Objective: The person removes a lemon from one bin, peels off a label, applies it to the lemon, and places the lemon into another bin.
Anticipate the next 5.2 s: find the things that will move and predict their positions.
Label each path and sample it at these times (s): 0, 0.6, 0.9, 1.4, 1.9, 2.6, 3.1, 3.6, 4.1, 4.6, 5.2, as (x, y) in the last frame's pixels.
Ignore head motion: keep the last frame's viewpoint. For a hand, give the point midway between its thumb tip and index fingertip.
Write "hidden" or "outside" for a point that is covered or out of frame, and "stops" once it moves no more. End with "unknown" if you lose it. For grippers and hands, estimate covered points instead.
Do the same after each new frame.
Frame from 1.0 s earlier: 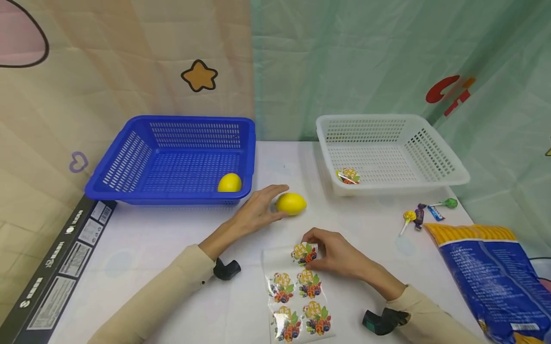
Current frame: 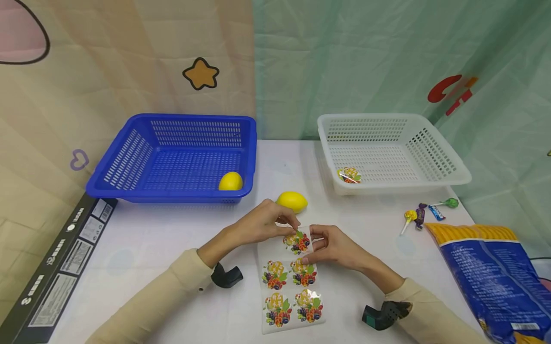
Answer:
yellow lemon: (292, 202) (292, 202) (292, 202) (294, 201) (292, 211) (289, 213) (289, 213) (289, 211) (292, 212) (294, 211) (296, 205)
round fruit sticker: (297, 242) (290, 227) (286, 226) (283, 218) (287, 214) (290, 214) (290, 212) (291, 211) (293, 211) (296, 210) (297, 203)
left hand: (295, 234) (291, 225) (289, 220) (288, 213) (292, 208) (294, 207) (287, 204) (287, 201) (290, 199) (292, 206) (298, 204)
right hand: (298, 252) (310, 254) (321, 205) (290, 203) (284, 213) (281, 214) (283, 212) (283, 213) (284, 212) (286, 211) (292, 206)

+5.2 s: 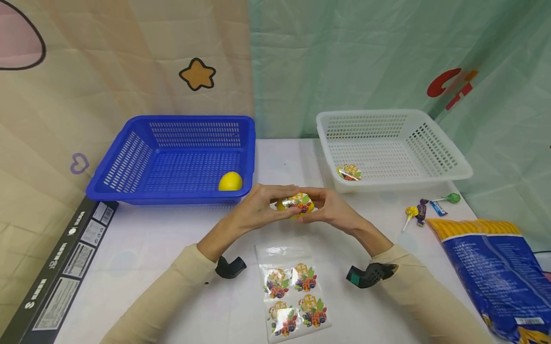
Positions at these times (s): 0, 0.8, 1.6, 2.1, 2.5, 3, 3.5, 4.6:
yellow lemon: (295, 204) (297, 205) (292, 204) (294, 199) (313, 179) (356, 154) (357, 155) (347, 161)
round fruit sticker: (297, 202) (299, 203) (294, 203) (296, 197) (316, 177) (358, 149) (360, 153) (351, 160)
left hand: (298, 203) (299, 205) (295, 205) (297, 198) (316, 178) (359, 149) (359, 155) (350, 157)
right hand: (292, 205) (300, 205) (438, 151) (466, 158) unknown

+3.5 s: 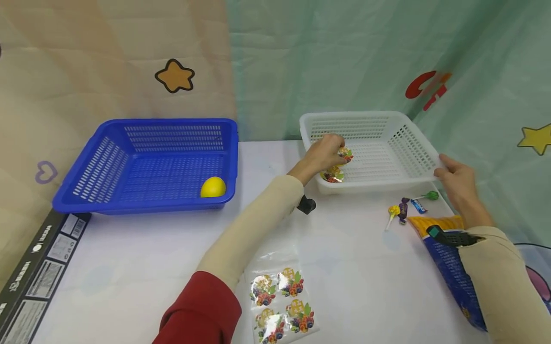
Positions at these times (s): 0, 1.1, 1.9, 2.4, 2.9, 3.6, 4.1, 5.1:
yellow lemon: (341, 156) (332, 162) stops
round fruit sticker: (344, 154) (335, 161) (334, 159) stops
left hand: (343, 156) (335, 158) (337, 155) (314, 157) (260, 171) (204, 176) (204, 181) (214, 182)
right hand: (440, 159) (440, 159) (441, 159) (441, 159) (442, 158) (358, 140) (263, 154) unknown

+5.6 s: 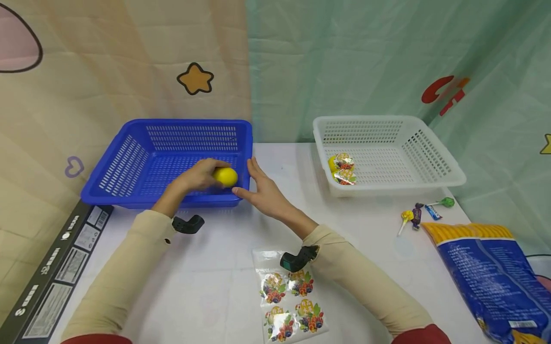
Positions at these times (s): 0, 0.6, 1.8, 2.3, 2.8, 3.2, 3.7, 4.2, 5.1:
yellow lemon: (225, 177) (210, 169) (267, 175) (288, 179) (290, 194) (286, 197) (284, 200) (283, 200) (284, 208)
sheet of fruit stickers: (289, 294) (289, 294) (289, 294) (289, 294) (289, 294) (289, 294) (289, 294) (289, 294) (287, 272)
round fruit sticker: (274, 288) (274, 288) (274, 288) (274, 288) (274, 288) (274, 288) (274, 288) (274, 288) (271, 265)
left hand: (224, 175) (207, 168) (262, 174) (280, 177) (286, 191) (281, 197) stops
right hand: (238, 173) (238, 173) (265, 172) (284, 177) (288, 192) (283, 197) (281, 199) (290, 195) (291, 239)

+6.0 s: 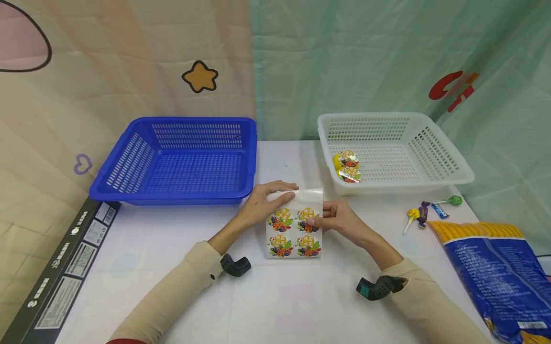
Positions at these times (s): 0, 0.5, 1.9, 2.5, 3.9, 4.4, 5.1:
sheet of fruit stickers: (294, 225) (305, 217) (310, 232) (302, 272) stops
round fruit sticker: (280, 220) (289, 210) (292, 199) (292, 199) (292, 201) (294, 204) (297, 207)
right hand: (305, 217) (316, 210) (320, 220) (315, 256) (280, 212) stops

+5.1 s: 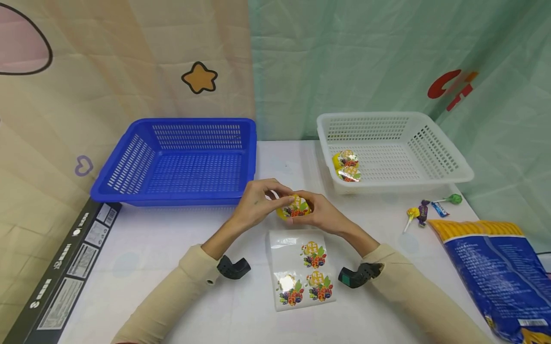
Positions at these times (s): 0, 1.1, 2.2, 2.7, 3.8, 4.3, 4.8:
yellow lemon: (294, 209) (299, 213) (306, 206) (304, 203) (303, 196) (345, 168) (384, 169)
round fruit sticker: (297, 206) (299, 212) (307, 203) (307, 202) (307, 194) (349, 166) (387, 166)
left hand: (292, 198) (296, 200) (305, 205) (305, 203) (307, 196) (349, 169) (390, 167)
right hand: (283, 209) (289, 214) (297, 209) (302, 203) unknown

